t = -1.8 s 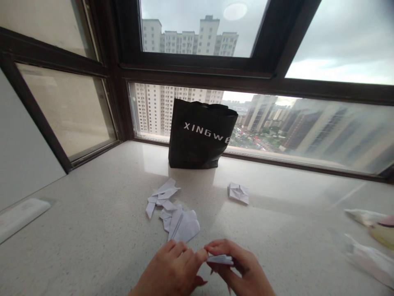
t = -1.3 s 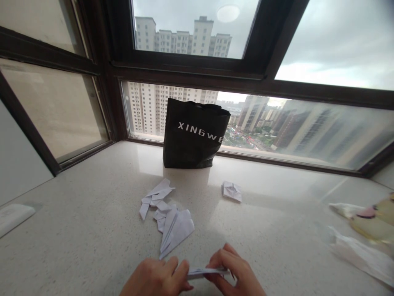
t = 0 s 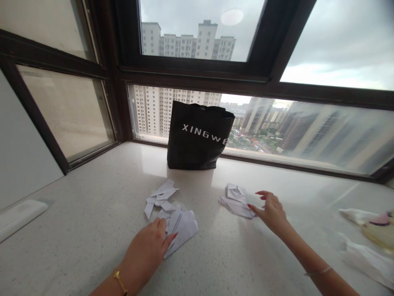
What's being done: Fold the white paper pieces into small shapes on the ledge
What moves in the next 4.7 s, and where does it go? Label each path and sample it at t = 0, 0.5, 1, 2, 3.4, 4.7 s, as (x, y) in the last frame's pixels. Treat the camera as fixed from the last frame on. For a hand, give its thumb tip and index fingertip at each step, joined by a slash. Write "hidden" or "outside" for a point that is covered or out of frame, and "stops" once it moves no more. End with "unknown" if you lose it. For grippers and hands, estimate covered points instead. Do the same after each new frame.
white paper airplane: (183, 228) (197, 225) (202, 238) (217, 230) (203, 241) (203, 244)
white paper airplane: hidden (195, 254) (195, 254) (192, 243) (187, 253) hidden
left hand: (174, 233)/(169, 238) (189, 236)/(183, 234) (184, 236)/(190, 239) (181, 258)/(181, 245) (194, 236)/(200, 244) (160, 191)/(157, 189)
right hand: (248, 205)/(253, 196) (203, 237)/(204, 219) (218, 223)/(204, 221) (223, 222)/(223, 209) (215, 237)/(214, 222) (207, 235)/(214, 249)

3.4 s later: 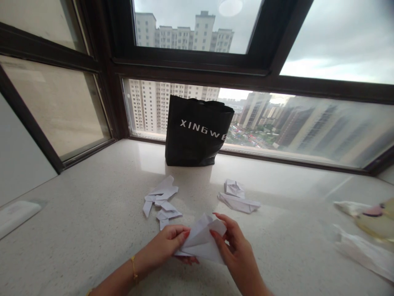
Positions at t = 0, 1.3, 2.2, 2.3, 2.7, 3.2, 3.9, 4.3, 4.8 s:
white paper airplane: (203, 238) (203, 241) (209, 232) (210, 232) (216, 263) (254, 225) (257, 228) stops
small winged white paper shape: (151, 201) (151, 201) (151, 201) (151, 201) (151, 201) (159, 201) (199, 235) (194, 243) (197, 243)
small winged white paper shape: (166, 215) (166, 215) (166, 215) (166, 215) (166, 215) (166, 215) (172, 223) (175, 227) (188, 239)
left hand: (194, 234)/(200, 241) (158, 189)/(156, 187) (194, 246)/(203, 231) (198, 247)/(205, 232) (202, 267)/(210, 258) (163, 204)/(165, 199) (195, 226)/(196, 218) (174, 228)/(171, 218) (197, 236)/(200, 239)
right hand: (216, 234)/(214, 219) (207, 232)/(214, 245) (213, 229)/(218, 239) (213, 229)/(217, 240) (217, 250)/(215, 252) (258, 220)/(262, 227) (205, 232)/(206, 233) (201, 237)/(204, 248) (197, 244)/(201, 247)

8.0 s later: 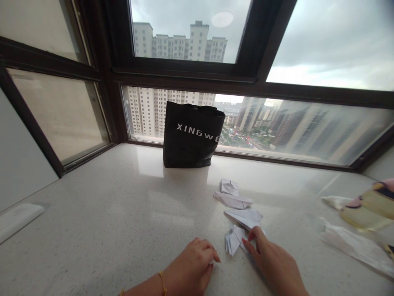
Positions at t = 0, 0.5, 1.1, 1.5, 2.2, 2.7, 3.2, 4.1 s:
long folded white paper bundle: (233, 201) (233, 201) (233, 201) (233, 201) (233, 201) (233, 201) (196, 204) (186, 211)
square folded white paper: (228, 187) (228, 187) (228, 187) (228, 187) (218, 189) (203, 190) (203, 190) (200, 196)
white paper airplane: (246, 219) (246, 219) (246, 219) (246, 219) (246, 219) (248, 225) (223, 221) (218, 215)
left hand: (209, 270)/(222, 269) (184, 239)/(195, 229) (181, 236)/(187, 221) (182, 235)/(188, 221) (223, 255)/(233, 240) (173, 205)/(179, 200) (187, 207)/(183, 194) (184, 221)/(181, 204)
right hand: (246, 240)/(251, 244) (208, 251)/(200, 237) (189, 272)/(183, 237) (189, 270)/(183, 238) (222, 196)/(224, 190) (235, 211)/(239, 197) (214, 197)/(214, 189) (217, 218)/(218, 206)

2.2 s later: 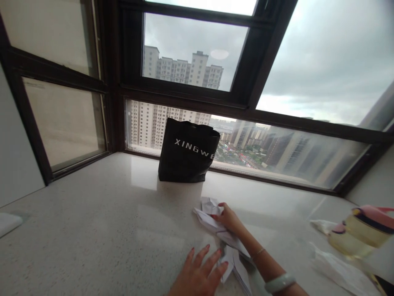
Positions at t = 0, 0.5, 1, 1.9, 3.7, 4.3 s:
long folded white paper bundle: (208, 221) (208, 221) (189, 222) (180, 229) hidden hidden
square folded white paper: (211, 206) (196, 207) (197, 206) (193, 213) (189, 209) (181, 215)
white paper airplane: (232, 242) (239, 248) (215, 241) (210, 235) hidden hidden
small winged white paper shape: (234, 265) (234, 265) (234, 265) (234, 265) hidden (154, 267)
left hand: (214, 282)/(225, 265) (165, 221)/(171, 216) (179, 225)/(176, 210) (175, 241)/(173, 221) unknown
right hand: (215, 214)/(217, 208) (227, 232)/(231, 216) (207, 214)/(207, 207) (209, 238)/(211, 226) (192, 217)/(195, 201) (190, 229)/(192, 214)

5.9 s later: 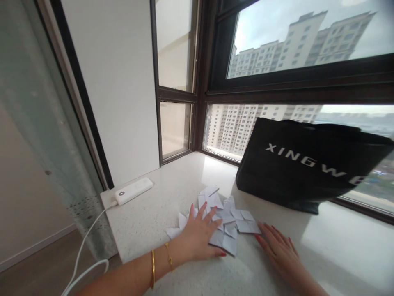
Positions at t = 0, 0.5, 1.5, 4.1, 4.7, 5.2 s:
left hand: (229, 257)/(226, 221) (212, 226)/(204, 204) (233, 236)/(230, 215) (203, 211)/(200, 201) (230, 207)/(226, 194) (215, 211)/(209, 195)
right hand: (257, 238)/(256, 225) (229, 240)/(234, 222) (243, 234)/(239, 220) outside/(288, 286) outside/(285, 284) outside/(293, 285)

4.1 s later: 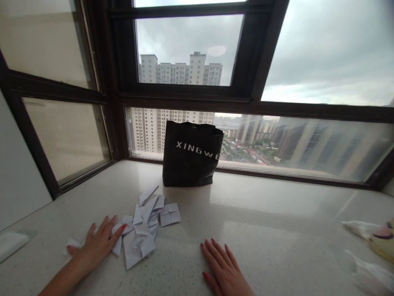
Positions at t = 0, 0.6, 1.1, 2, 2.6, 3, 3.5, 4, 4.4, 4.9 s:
left hand: (126, 230)/(125, 219) (155, 209)/(153, 197) (140, 221)/(134, 207) (187, 275)/(199, 257) (187, 270)/(198, 257) (185, 269)/(195, 258) (190, 286)/(198, 258) stops

